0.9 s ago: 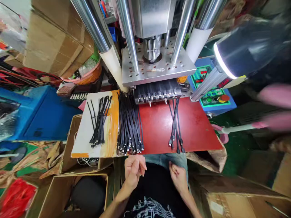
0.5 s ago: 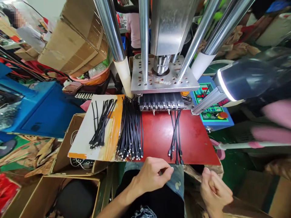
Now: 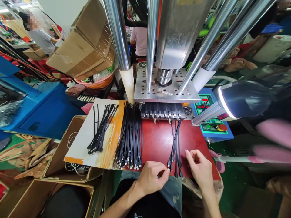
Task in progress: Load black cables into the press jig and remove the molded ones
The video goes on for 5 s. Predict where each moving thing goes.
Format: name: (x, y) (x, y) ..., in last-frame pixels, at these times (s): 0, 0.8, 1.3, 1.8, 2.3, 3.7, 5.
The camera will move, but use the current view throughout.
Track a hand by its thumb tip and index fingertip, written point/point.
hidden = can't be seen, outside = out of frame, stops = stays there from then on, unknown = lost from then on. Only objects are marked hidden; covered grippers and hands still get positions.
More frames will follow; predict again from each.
bunch of molded black cables: (163, 110) (163, 110) (163, 110) (163, 110) (159, 107) (176, 185) (100, 129)
left hand: (166, 170)/(166, 179) (166, 171)/(165, 179) (166, 173)/(166, 179) (167, 175)/(165, 180) (167, 177)/(166, 182) (174, 201)/(172, 212) (89, 160)/(80, 149)
right hand: (184, 151)/(189, 161) (182, 153)/(184, 161) (178, 149)/(179, 154) (150, 115)/(149, 114) (164, 92)/(162, 90) (205, 167)/(199, 163) (126, 143)/(132, 135)

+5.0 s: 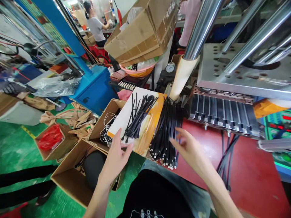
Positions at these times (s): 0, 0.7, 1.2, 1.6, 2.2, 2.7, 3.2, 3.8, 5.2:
flat black USB cable: hidden (187, 152) (203, 161) (219, 182) (209, 180) (219, 178) (202, 163) (206, 116) (193, 107)
flat black USB cable: hidden (229, 160) (229, 160) (218, 181) (216, 187) (233, 185) (210, 168) (211, 120) (205, 105)
left hand: (132, 141)/(123, 128) (193, 187)/(187, 167) (215, 180)/(205, 187) (232, 193)/(228, 206) (238, 165)/(231, 172) (271, 181)/(233, 176) (249, 156)/(224, 162) (207, 96)/(205, 100) (194, 125)/(201, 113)
right hand: (167, 138)/(172, 131) (196, 180)/(196, 189) (215, 182)/(212, 189) (215, 215)/(203, 203) (214, 179)/(198, 173) (245, 180)/(225, 158) (209, 155)/(209, 171) (209, 129)/(216, 143) (202, 96)/(203, 102)

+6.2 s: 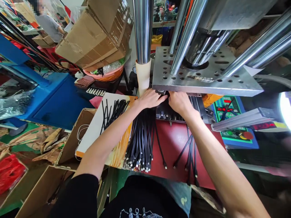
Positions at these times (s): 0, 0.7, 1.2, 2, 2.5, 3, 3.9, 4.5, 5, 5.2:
flat black USB cable: (160, 144) (157, 146) (159, 158) (181, 170) (179, 178) (179, 158) (171, 107) (170, 105) (170, 107) (168, 108)
flat black USB cable: (184, 148) (184, 148) (188, 148) (201, 181) (202, 193) (192, 162) (180, 105) (177, 105) (177, 108) (174, 108)
left hand: (164, 98)/(164, 94) (168, 207)/(169, 189) (167, 181)/(168, 192) (177, 206)/(180, 216) (194, 166)/(194, 168) (193, 137)/(192, 140) (169, 121)/(173, 116) (178, 131)/(177, 112) (175, 98)/(172, 95) (176, 96)/(174, 93)

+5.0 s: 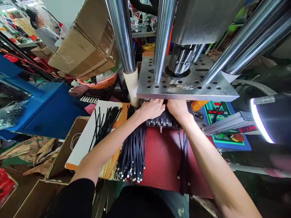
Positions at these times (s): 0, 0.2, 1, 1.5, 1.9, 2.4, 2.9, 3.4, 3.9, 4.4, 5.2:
flat black USB cable: hidden hidden (153, 168) (170, 180) (178, 183) (171, 192) (168, 190) (180, 134) (168, 114) (168, 112) (169, 115)
flat black USB cable: (183, 154) (183, 154) (183, 154) (175, 183) (184, 188) (181, 196) (178, 195) (183, 138) (176, 113) (176, 112) (175, 114)
left hand: (164, 104)/(161, 101) (163, 103)/(163, 100) (160, 181)/(165, 195) (176, 186)/(182, 198) (179, 207)/(182, 214) (196, 187)/(191, 185) (202, 192)/(186, 182) (173, 110)/(170, 115) (170, 130)/(174, 124) (174, 136)/(177, 121) (173, 101)/(172, 100)
right hand: (169, 97)/(163, 95) (169, 103)/(165, 100) (169, 207)/outside outside (177, 185)/(168, 189) (182, 188)/(174, 180) (173, 179)/(171, 189) (176, 149)/(186, 161) (172, 106)/(178, 114) (180, 110)/(176, 109) (181, 97)/(173, 92)

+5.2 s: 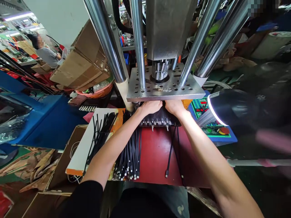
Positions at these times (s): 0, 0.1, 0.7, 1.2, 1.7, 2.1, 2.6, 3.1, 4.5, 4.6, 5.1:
flat black USB cable: hidden hidden (145, 149) (147, 154) (149, 170) (156, 167) (166, 166) (166, 174) (167, 113) stops
flat black USB cable: (171, 150) (171, 150) (171, 150) (171, 150) (171, 148) (162, 171) (170, 180) (174, 184) (173, 113) stops
left hand: (162, 102)/(161, 102) (157, 111)/(161, 105) (145, 203)/(151, 199) (148, 207)/(153, 196) (151, 176)/(155, 183) (159, 174)/(165, 177) (172, 197)/(173, 184) (174, 165)/(175, 169) (170, 126)/(174, 120) (170, 125)/(174, 120) (174, 121)/(174, 122)
right hand: (168, 98)/(162, 94) (167, 111)/(160, 107) (146, 164)/(147, 170) (151, 169)/(151, 177) (163, 172)/(168, 174) (165, 212)/outside (165, 177)/(166, 190) (172, 178)/(167, 175) (168, 107)/(172, 113) (169, 106)/(172, 113) (171, 107)/(171, 107)

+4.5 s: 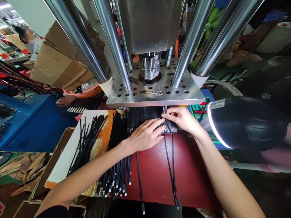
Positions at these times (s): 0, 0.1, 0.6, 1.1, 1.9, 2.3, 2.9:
flat black USB cable: (160, 118) (160, 119) (161, 118) (162, 118) (166, 119) (166, 116) (166, 116)
flat black USB cable: (166, 119) (167, 119) (169, 117) (170, 117) stops
left hand: (161, 136)/(167, 129) (161, 135)/(166, 128) (166, 130)/(167, 130) (169, 142)/(168, 126) (164, 108)/(162, 106) (153, 140)/(159, 136) unknown
right hand: (159, 114)/(164, 120) (160, 113)/(165, 120) (163, 113)/(164, 112) (163, 112)/(164, 112) (169, 102)/(164, 100) (180, 129)/(175, 115) (181, 196)/(186, 206)

